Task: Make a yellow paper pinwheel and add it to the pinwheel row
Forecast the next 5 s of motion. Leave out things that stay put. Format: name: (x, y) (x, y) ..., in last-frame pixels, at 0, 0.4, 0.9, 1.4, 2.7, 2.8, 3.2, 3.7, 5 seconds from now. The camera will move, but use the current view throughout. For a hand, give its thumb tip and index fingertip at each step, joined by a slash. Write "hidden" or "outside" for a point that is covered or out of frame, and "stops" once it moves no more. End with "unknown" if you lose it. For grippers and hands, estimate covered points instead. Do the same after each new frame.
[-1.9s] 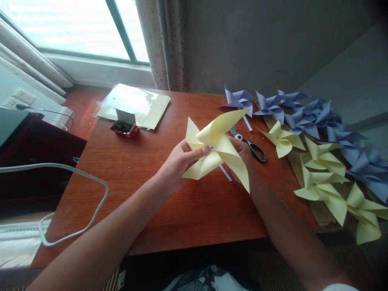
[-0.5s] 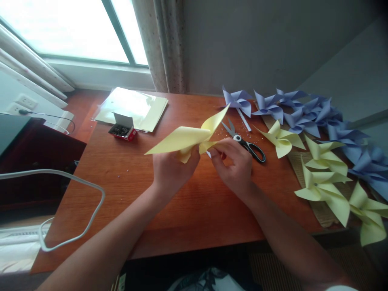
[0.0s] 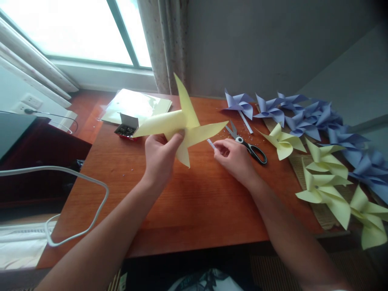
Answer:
yellow paper pinwheel: (183, 126) (185, 128) (195, 134) (196, 134) (196, 134) (197, 134) (197, 137) (199, 138) (201, 139)
pale purple paper stick: (213, 147) (225, 166) (227, 166) (224, 167) (221, 166) (220, 166) (216, 167) (210, 151) (209, 151)
left hand: (184, 131)/(184, 133) (186, 133)/(185, 133) (199, 142)/(198, 144) (200, 143)/(199, 148) (200, 144)/(199, 151) (201, 144)/(199, 150) (201, 146)/(201, 145) (204, 148)/(204, 145) (205, 149)/(205, 145)
right hand: (216, 150)/(212, 148) (214, 154)/(210, 152) (219, 148)/(211, 157) (216, 149)/(209, 156) (213, 150)/(212, 157) (212, 151)/(212, 157) (208, 154)/(210, 154) (211, 155)/(212, 157) (211, 154)/(210, 155)

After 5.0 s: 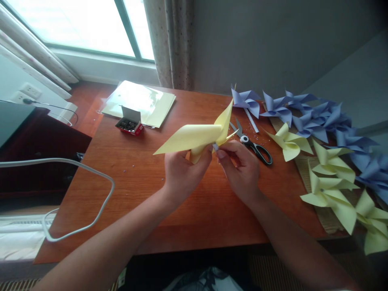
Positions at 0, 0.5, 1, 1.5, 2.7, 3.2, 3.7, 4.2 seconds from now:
yellow paper pinwheel: (207, 136) (207, 138) (209, 138) (208, 139) (201, 132) stops
pale purple paper stick: (216, 149) (216, 149) (225, 168) (217, 151) (214, 150) (219, 161) (221, 165) (218, 165)
left hand: (211, 147)/(211, 142) (213, 148)/(212, 143) (213, 149)/(214, 149) (213, 150)/(213, 148) (207, 142)/(207, 141) stops

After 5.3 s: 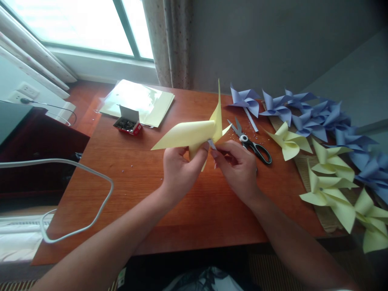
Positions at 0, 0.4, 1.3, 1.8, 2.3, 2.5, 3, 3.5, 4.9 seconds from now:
yellow paper pinwheel: (202, 133) (202, 134) (203, 134) (205, 134) (210, 135) (211, 133) (216, 127) (213, 126) (210, 112)
pale purple paper stick: (212, 146) (213, 145) (213, 144) (214, 143) (222, 139) (226, 153) (230, 175) (228, 169) (219, 161)
left hand: (210, 144)/(210, 144) (213, 147)/(211, 144) (213, 145)/(210, 138) (212, 144)/(211, 142) (220, 154)/(219, 145) (222, 159)/(223, 139) (222, 168)/(222, 128) (214, 158)/(214, 126) (208, 157)/(202, 113)
right hand: (213, 152)/(211, 153) (214, 151)/(212, 156) (215, 150)/(212, 153) (218, 149)/(217, 151) (223, 145)/(221, 149) (224, 142)/(222, 143) (227, 139)/(221, 137) (222, 141)/(214, 135) (211, 149)/(207, 149)

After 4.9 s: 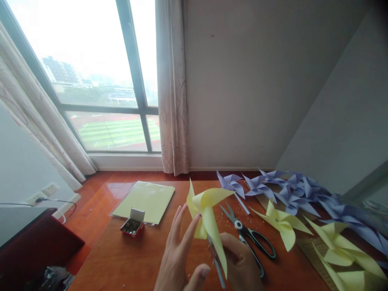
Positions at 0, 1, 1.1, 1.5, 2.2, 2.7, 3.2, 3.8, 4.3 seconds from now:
yellow paper pinwheel: (204, 211) (201, 213) (201, 213) (204, 213) (201, 214) (202, 211) (190, 227) (186, 233) (189, 232)
pale purple paper stick: (218, 267) (217, 270) (217, 271) (218, 269) (219, 271) (220, 271) (222, 280) (212, 259) (216, 259)
left hand: (204, 264)/(197, 219) (205, 275)/(197, 220) (206, 275)/(197, 220) (204, 276)/(197, 219) (206, 267)/(197, 220) (199, 250)/(192, 215) (183, 223)/(177, 208) (190, 244)/(184, 234) (192, 238)/(185, 231)
right hand: (208, 251)/(206, 250) (210, 248)/(204, 241) (210, 248)/(205, 242) (209, 250)/(205, 249) (210, 247)/(204, 241) (210, 249)/(204, 238) (204, 257)/(200, 252) (204, 263)/(197, 259) (206, 261)/(199, 260)

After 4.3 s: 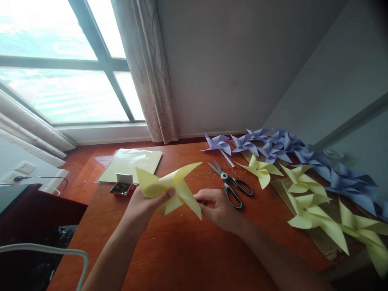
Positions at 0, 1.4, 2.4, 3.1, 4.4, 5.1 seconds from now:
yellow paper pinwheel: (174, 187) (199, 193) (273, 214) (271, 210) (274, 214) (274, 214)
pale purple paper stick: (201, 203) (219, 217) (292, 249) (292, 246) (300, 257) (300, 257)
black-handled scissors: (229, 181) (229, 181) (229, 181) (229, 181) (206, 186) (192, 187)
left hand: (177, 191)/(170, 186) (200, 196)/(196, 191) (185, 184)/(191, 188) (187, 186)/(192, 190) (191, 196)/(191, 193) (199, 204)/(194, 186)
right hand: (191, 206)/(186, 206) (229, 228)/(228, 214) (303, 268)/(307, 252) (303, 259)/(304, 244) (211, 196)/(210, 191) (216, 209)/(206, 209)

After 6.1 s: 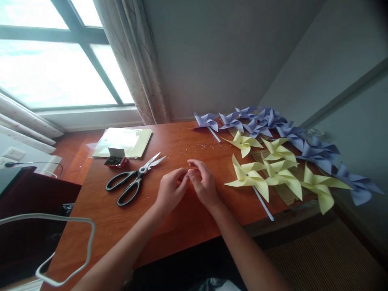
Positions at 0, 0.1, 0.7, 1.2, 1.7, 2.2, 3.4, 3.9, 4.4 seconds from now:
right hand: (191, 170)/(188, 163) (193, 169)/(186, 165) (189, 171)/(184, 171) stops

